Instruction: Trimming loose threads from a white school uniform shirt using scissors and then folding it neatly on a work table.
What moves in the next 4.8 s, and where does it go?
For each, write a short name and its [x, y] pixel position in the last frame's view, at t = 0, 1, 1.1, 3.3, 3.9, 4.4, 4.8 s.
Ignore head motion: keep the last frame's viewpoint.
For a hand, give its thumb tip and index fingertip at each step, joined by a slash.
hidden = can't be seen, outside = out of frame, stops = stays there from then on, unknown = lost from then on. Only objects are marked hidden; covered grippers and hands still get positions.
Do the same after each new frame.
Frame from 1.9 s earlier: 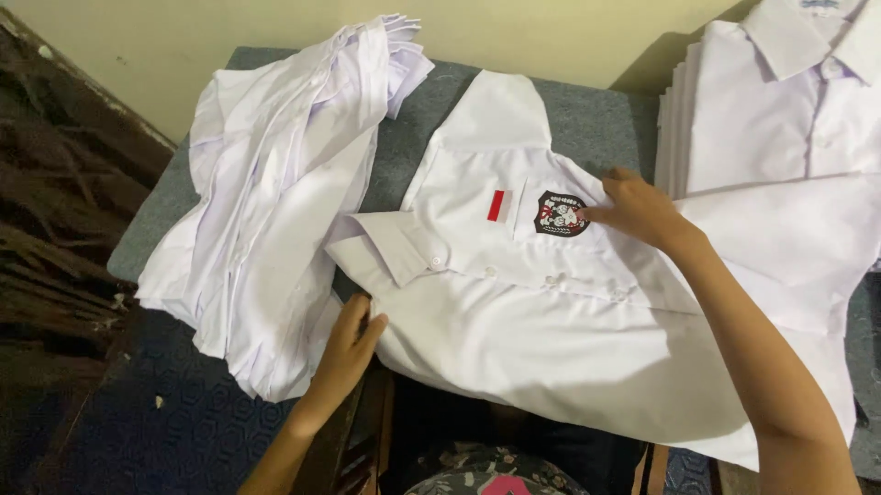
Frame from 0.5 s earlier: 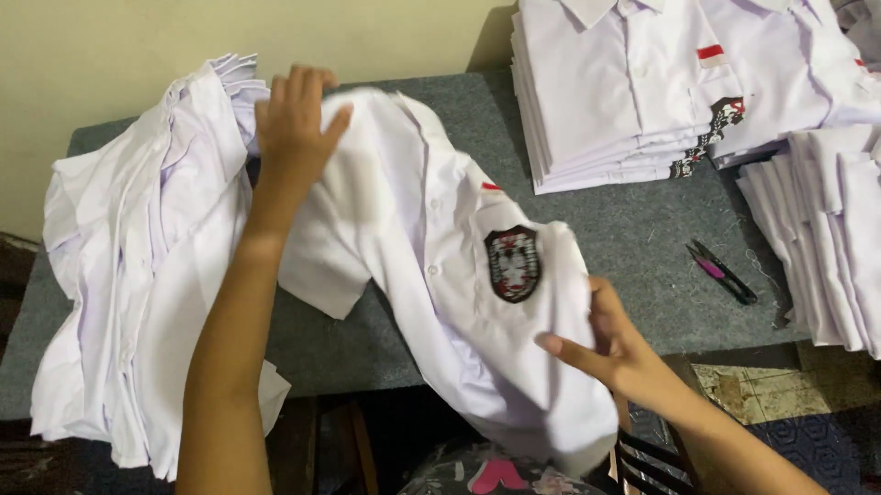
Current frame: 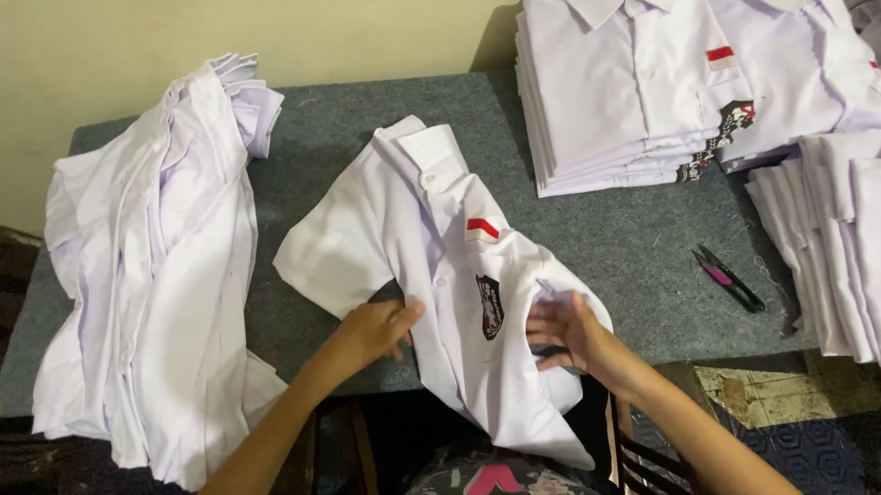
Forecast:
white short-sleeved school shirt with badge: [452, 300] [480, 317] [482, 318] [483, 323] [483, 322] [483, 319] [483, 312]
left hand: [421, 303]/[411, 338] [344, 421]/[331, 435] [285, 364]/[288, 371] [298, 318]/[298, 282] [307, 297]/[298, 262] [417, 282]/[416, 243] [402, 254]/[399, 219]
right hand: [579, 293]/[526, 313] [679, 250]/[678, 228] [694, 250]/[691, 228] [686, 251]/[686, 229] [644, 253]/[653, 216] [544, 247]/[539, 213] [553, 232]/[555, 201]

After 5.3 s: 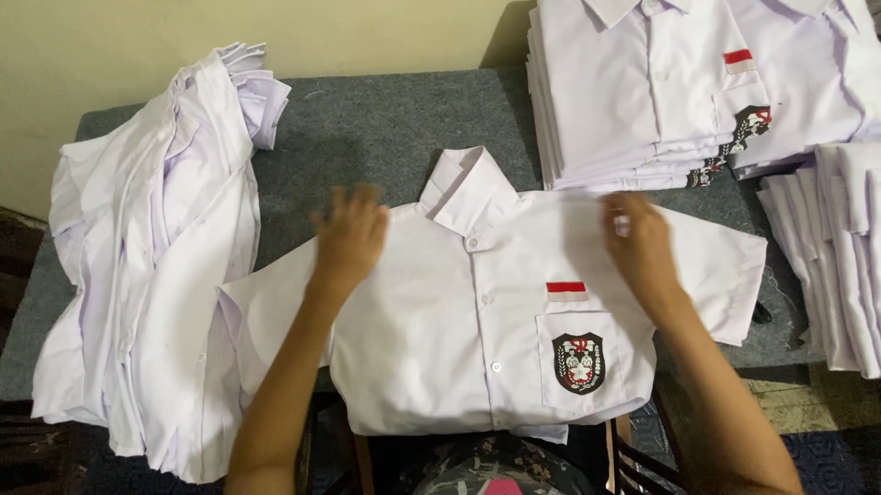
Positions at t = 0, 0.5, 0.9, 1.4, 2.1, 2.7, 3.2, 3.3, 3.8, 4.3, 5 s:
left hand: [384, 211]/[377, 191] [462, 165]/[472, 163] [482, 176]/[480, 167] [481, 171]/[489, 174] [493, 194]/[489, 180] [456, 159]/[452, 159] [446, 167]/[457, 174] [445, 166]/[456, 171] [439, 161]/[452, 170] [485, 197]/[474, 207] [508, 217]/[494, 217]
right hand: [603, 214]/[604, 201] [500, 169]/[504, 164] [501, 183]/[500, 174] [503, 193]/[498, 185] [505, 186]/[508, 176] [517, 188]/[516, 204] [503, 198]/[484, 188] [502, 202]/[485, 192] [507, 188]/[494, 202] [516, 177]/[516, 201] [503, 171]/[500, 188]

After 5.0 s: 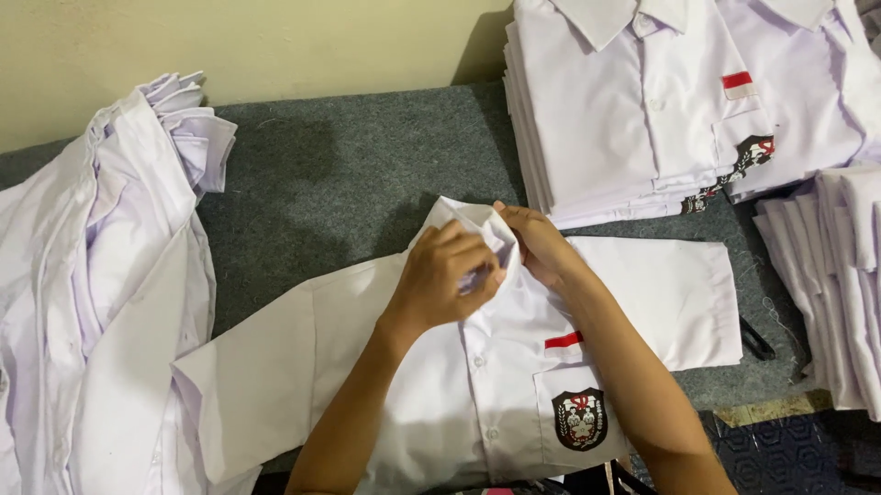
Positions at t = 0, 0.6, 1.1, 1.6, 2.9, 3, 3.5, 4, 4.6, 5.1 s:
left hand: [505, 273]/[488, 271] [457, 265]/[456, 248] [442, 256]/[435, 202] [422, 240]/[438, 209] [415, 237]/[422, 243] [413, 236]/[422, 248] [432, 234]/[440, 250] [426, 210]/[433, 225] [408, 197]/[423, 213] [427, 206]/[439, 222]
right hand: [492, 206]/[489, 225] [489, 203]/[481, 220] [483, 214]/[481, 239] [467, 277]/[463, 237] [454, 254]/[452, 255] [455, 255]/[451, 253] [472, 240]/[463, 234] [422, 295]/[454, 266] [427, 294]/[430, 275] [452, 251]/[476, 255]

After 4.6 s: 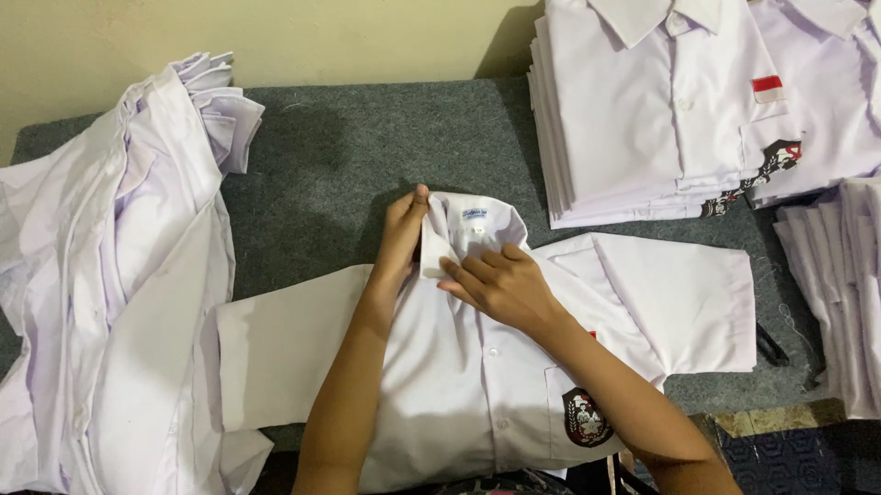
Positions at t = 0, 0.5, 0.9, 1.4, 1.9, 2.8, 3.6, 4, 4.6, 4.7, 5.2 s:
left hand: [426, 187]/[439, 205] [446, 196]/[456, 214] [443, 201]/[454, 204] [449, 209]/[443, 184] [459, 230]/[459, 214] [457, 220]/[460, 214] [453, 224]/[440, 232] [439, 213]/[449, 206] [427, 271]/[425, 253] [401, 254]/[398, 249] [454, 266]/[428, 224]
right hand: [444, 280]/[446, 263] [469, 241]/[492, 246] [478, 224]/[490, 204] [486, 224]/[492, 206] [440, 290]/[467, 277] [448, 298]/[475, 297] [464, 298]/[486, 281] [478, 265]/[483, 265] [546, 265]/[543, 247] [562, 249]/[564, 239] [502, 265]/[505, 225]

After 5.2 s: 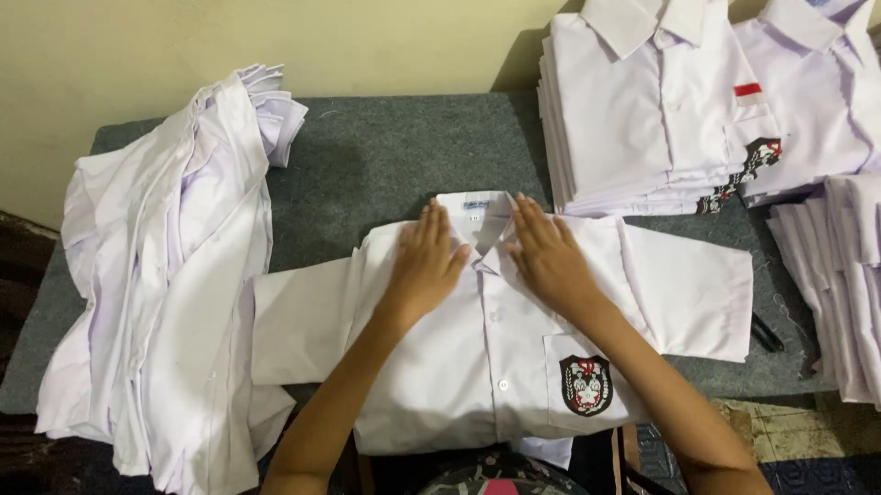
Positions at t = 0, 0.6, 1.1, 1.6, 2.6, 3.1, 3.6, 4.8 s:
left hand: [465, 248]/[444, 212] [455, 247]/[451, 217] [450, 197]/[456, 201] [440, 198]/[443, 177] [474, 251]/[451, 209] [396, 253]/[390, 223] [370, 231]/[367, 235] [477, 239]/[462, 202]
right hand: [509, 249]/[512, 213] [493, 246]/[493, 217] [450, 230]/[463, 235] [478, 218]/[478, 212] [477, 251]/[497, 205] [554, 249]/[546, 222] [612, 230]/[626, 220] [482, 235]/[497, 200]

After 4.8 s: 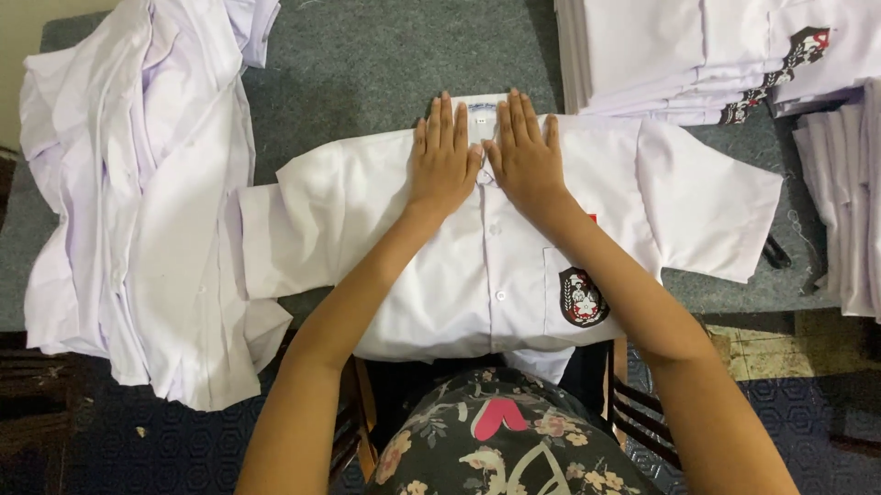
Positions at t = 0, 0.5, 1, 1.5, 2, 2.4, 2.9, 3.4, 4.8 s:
left hand: [478, 150]/[462, 106] [472, 148]/[464, 108] [471, 148]/[463, 109] [472, 149]/[464, 110] [474, 151]/[465, 112] [474, 149]/[466, 110] [475, 148]/[467, 108] [474, 148]/[467, 108] [558, 196]/[579, 157]
right hand: [484, 144]/[501, 106] [512, 198]/[512, 153] [598, 223]/[600, 178] [648, 183]/[648, 166] [562, 132]/[574, 130] [646, 115]/[644, 125] [630, 130]/[648, 119] [627, 118]/[624, 115] [714, 154]/[716, 136]

